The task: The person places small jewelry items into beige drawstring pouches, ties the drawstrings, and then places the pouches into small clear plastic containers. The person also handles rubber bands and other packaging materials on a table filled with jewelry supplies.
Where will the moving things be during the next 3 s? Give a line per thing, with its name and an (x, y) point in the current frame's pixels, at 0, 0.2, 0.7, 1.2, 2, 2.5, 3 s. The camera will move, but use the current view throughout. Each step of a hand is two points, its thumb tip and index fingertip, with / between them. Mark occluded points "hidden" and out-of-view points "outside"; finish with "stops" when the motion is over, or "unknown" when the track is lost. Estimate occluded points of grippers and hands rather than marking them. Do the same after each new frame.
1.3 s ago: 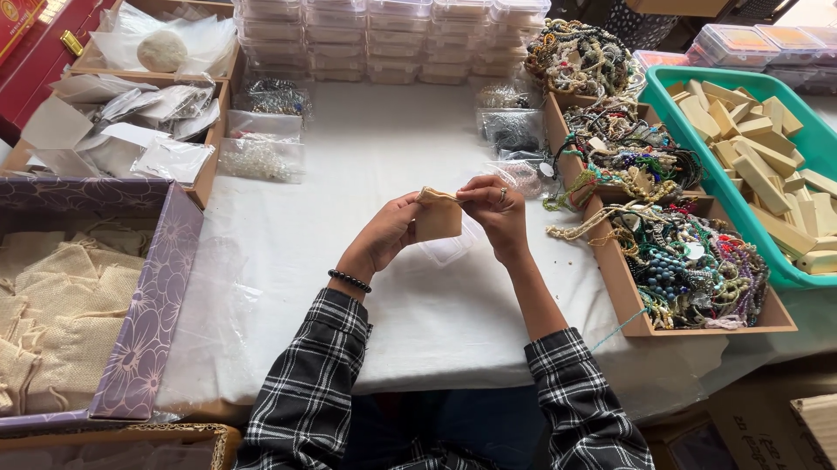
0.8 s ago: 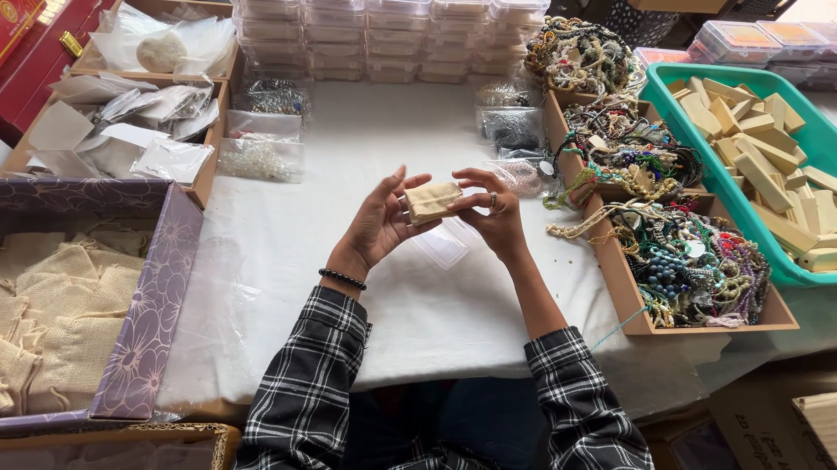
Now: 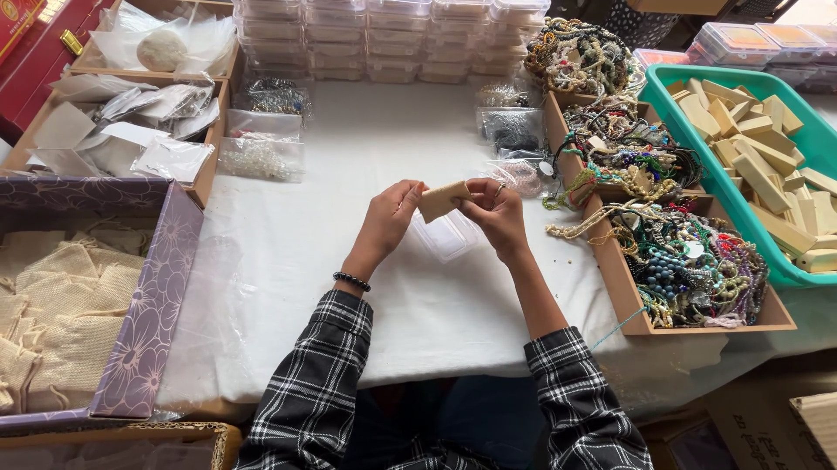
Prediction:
beige fabric drawstring pouch: (443, 201) (438, 204) (441, 227) (445, 228) hidden hidden hidden
small clear plastic hinged container: (446, 235) (446, 235) (446, 235) (454, 226) (443, 221) stops
left hand: (420, 184)/(429, 189) (418, 194)/(422, 192) (406, 212)/(426, 202) (416, 234)/(425, 221) (418, 232)/(420, 207) stops
right hand: (455, 204)/(457, 189) (455, 206)/(458, 197) (464, 234)/(452, 233) (513, 183)/(502, 173) (460, 208)/(457, 219) (450, 256)/(454, 226) (453, 256)/(453, 227)

